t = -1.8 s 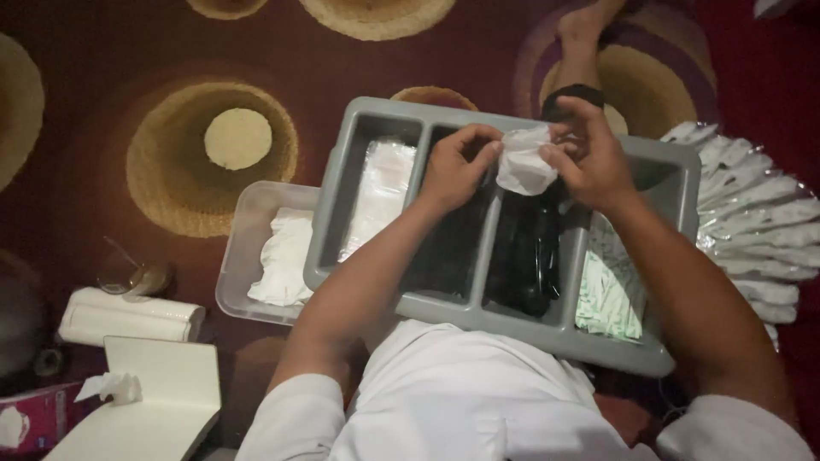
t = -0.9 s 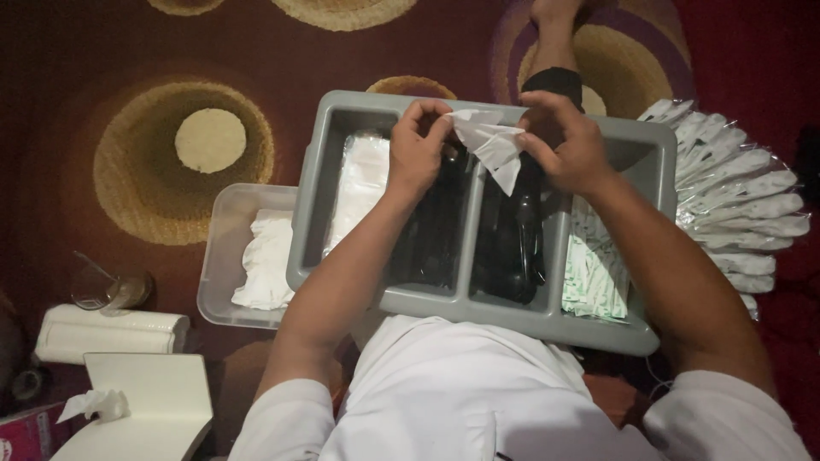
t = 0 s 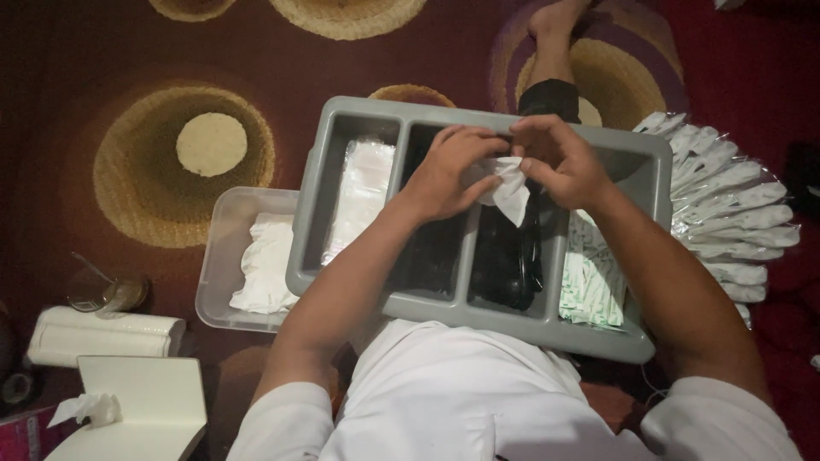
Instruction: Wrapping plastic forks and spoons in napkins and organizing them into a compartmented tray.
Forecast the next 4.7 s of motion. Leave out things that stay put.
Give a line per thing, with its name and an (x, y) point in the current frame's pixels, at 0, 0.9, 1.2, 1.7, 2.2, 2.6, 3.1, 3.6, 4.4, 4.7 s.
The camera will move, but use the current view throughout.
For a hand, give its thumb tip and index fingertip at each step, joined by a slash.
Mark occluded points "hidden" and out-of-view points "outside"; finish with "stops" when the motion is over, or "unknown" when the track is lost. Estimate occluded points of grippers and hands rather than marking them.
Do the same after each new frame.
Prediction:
white paper napkin: (507, 183) (471, 160) (475, 161) (498, 161) (525, 161) (533, 181) (512, 171) (449, 129) (448, 118) (446, 118)
left hand: (498, 178)/(507, 144) (480, 140)/(475, 138) (477, 139)/(475, 143) (487, 152)/(485, 152) (482, 155)/(475, 161) (493, 178)/(496, 124) (503, 167)/(505, 159) (436, 108)/(444, 112) (428, 105)/(430, 91) (430, 105)/(430, 91)
right hand: (519, 163)/(514, 126) (519, 145)/(512, 130) (540, 136)/(536, 112) (535, 132)/(530, 124) (581, 120)/(571, 112) (577, 162)/(567, 152) (556, 121)/(574, 98) (519, 237)/(520, 205) (530, 219)/(549, 201) (532, 220)/(550, 200)

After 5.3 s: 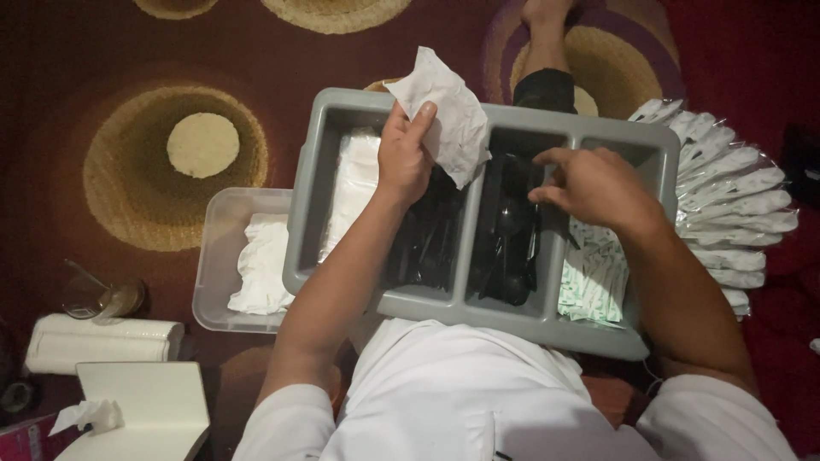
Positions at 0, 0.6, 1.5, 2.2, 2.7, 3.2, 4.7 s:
white paper napkin: (445, 114) (452, 112) (459, 98) (456, 98) (474, 139) (475, 153) (470, 141)
black plastic fork: (559, 220) (508, 158) (475, 148) (469, 150) (477, 177) (486, 177) (484, 164)
left hand: (430, 103)/(429, 87) (439, 106)/(444, 91) (470, 121)/(462, 117) (456, 122)/(452, 119) (435, 148)/(471, 125) (450, 159)/(475, 155) (437, 120)/(443, 98)
right hand: (531, 197)/(536, 163) (513, 169)/(513, 153) (490, 168)/(485, 129) (475, 178)/(473, 152) (480, 189)/(477, 172) (488, 184)/(480, 154) (487, 179)/(485, 141)

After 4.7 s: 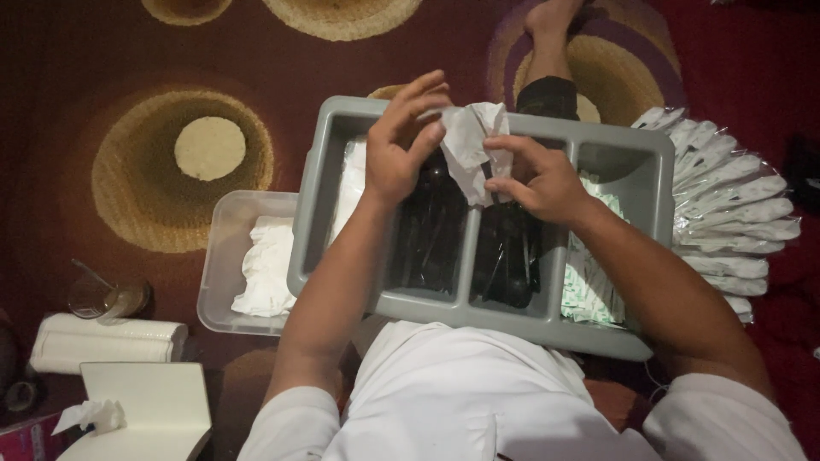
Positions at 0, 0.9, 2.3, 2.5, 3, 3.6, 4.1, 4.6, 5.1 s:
white paper napkin: (473, 147) (482, 149) (482, 160) (480, 157) (481, 162) (509, 129) (519, 115) stops
black plastic fork: (487, 170) (482, 170) (486, 179) (484, 180) (487, 181) (503, 140) (512, 128) stops
left hand: (441, 126)/(448, 105) (474, 135)/(481, 133) (489, 155)/(484, 134) (491, 152)/(481, 126) (488, 160)/(472, 130) (498, 163)/(484, 128) (493, 154)/(492, 142) (497, 165)/(500, 158) (501, 172)/(484, 158)
right hand: (490, 185)/(488, 148) (487, 189)/(487, 148) (499, 159)/(497, 142) (502, 158)/(489, 139) (497, 184)/(480, 146) (516, 147)/(514, 105) (523, 138)/(527, 94) (507, 150)/(522, 94) (508, 156)/(526, 104)

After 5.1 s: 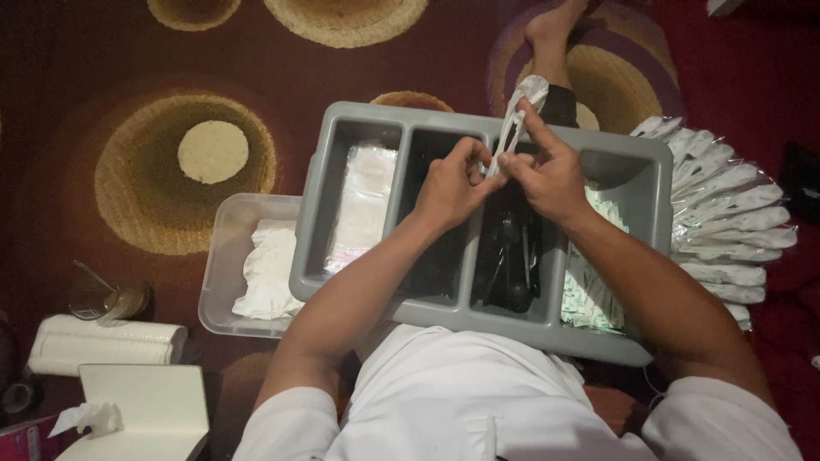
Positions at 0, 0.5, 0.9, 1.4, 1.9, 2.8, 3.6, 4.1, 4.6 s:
white paper napkin: (518, 120) (527, 113) (528, 112) (534, 110) (531, 109) (533, 112) (542, 108) (538, 105) (547, 102)
black plastic fork: (511, 132) (520, 125) (521, 125) (528, 123) (526, 121) (528, 121) (536, 117) (531, 115) (541, 111)
left hand: (501, 178)/(484, 165) (513, 175)/(512, 169) (510, 170)/(514, 169) (509, 166)/(505, 164) (493, 154)/(498, 144) (493, 159)/(494, 158) (503, 173)/(508, 165) (500, 166)/(491, 187) (503, 168)/(489, 194)
right hand: (508, 162)/(526, 112) (509, 146)/(532, 94) (507, 146)/(533, 94) (512, 143)/(539, 90) (517, 141)/(543, 89) (511, 146)/(541, 90) (516, 142)/(554, 85) (507, 152)/(551, 84) (516, 149)/(563, 81)

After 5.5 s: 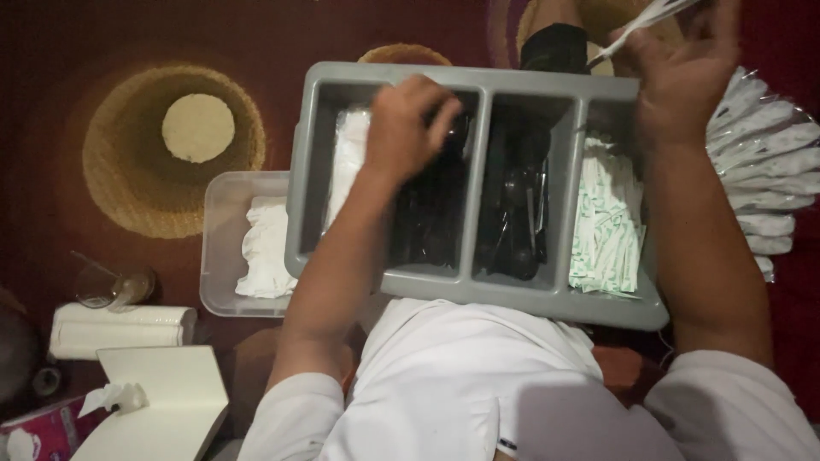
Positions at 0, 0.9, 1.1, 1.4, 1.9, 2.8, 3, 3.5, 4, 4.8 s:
white paper napkin: (651, 15) (665, 0) outside outside outside outside (615, 2) (611, 4) (612, 6) (602, 13)
black plastic fork: (639, 26) (654, 10) outside (655, 3) outside (598, 27) (596, 29) stops
paper-wrapped toothpick: hidden hidden hidden hidden (637, 236) (582, 33) (588, 36) (589, 40) (594, 40) (594, 35)
left hand: (457, 102)/(450, 100) (576, 203)/(574, 194) (595, 209)/(591, 215) (604, 209)/(598, 219) (611, 201)/(621, 214) (552, 73)/(556, 67) (555, 74)/(555, 72) (553, 78)/(550, 76) (561, 82)/(557, 81) (481, 36)/(479, 44)
right hand: (613, 34)/outside (634, 21)/outside (611, 34)/outside (616, 36)/outside (637, 28)/outside (556, 80)/outside (551, 83)/outside (550, 89)/outside (576, 67)/outside (569, 64)/outside

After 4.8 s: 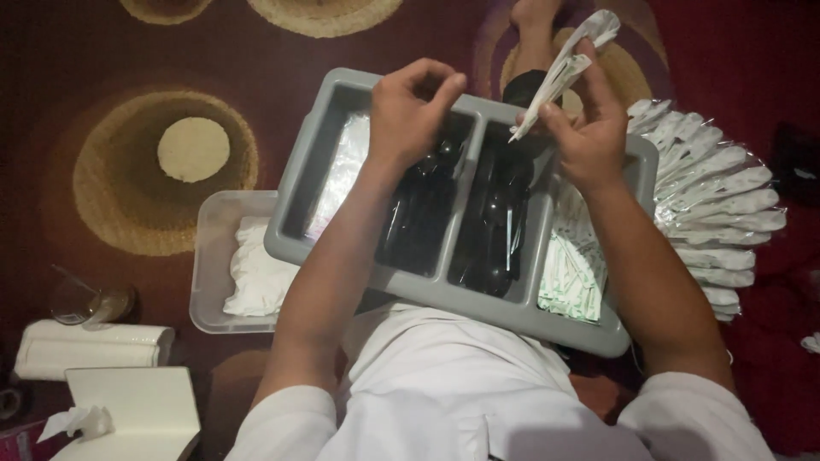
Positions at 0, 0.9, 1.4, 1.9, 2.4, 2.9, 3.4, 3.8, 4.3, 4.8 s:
white paper napkin: (568, 64) (572, 59) (558, 85) (548, 105) (575, 70) (549, 69) (560, 67) (526, 97) (529, 97) (537, 87)
black plastic fork: (559, 77) (564, 72) (565, 75) (566, 78) (568, 81) (543, 82) (554, 80) (524, 110) (527, 108) (531, 100)
paper-wrapped toothpick: (561, 82) (569, 72) (571, 75) (573, 78) (576, 80) (550, 81) (565, 78) (531, 102) stops
clear plastic sleeve: hidden hidden hidden hidden (364, 159) (349, 168) (425, 145) (493, 124) (495, 121) (501, 120)
left hand: (461, 78)/(459, 85) (233, 230)/(223, 232) (269, 257)/(251, 257) (289, 197)/(286, 184) (347, 187)/(349, 187) (328, 151)/(337, 141) (484, 140)/(497, 117) (486, 147)/(495, 145) (504, 173)/(501, 163) (495, 158)/(491, 127)

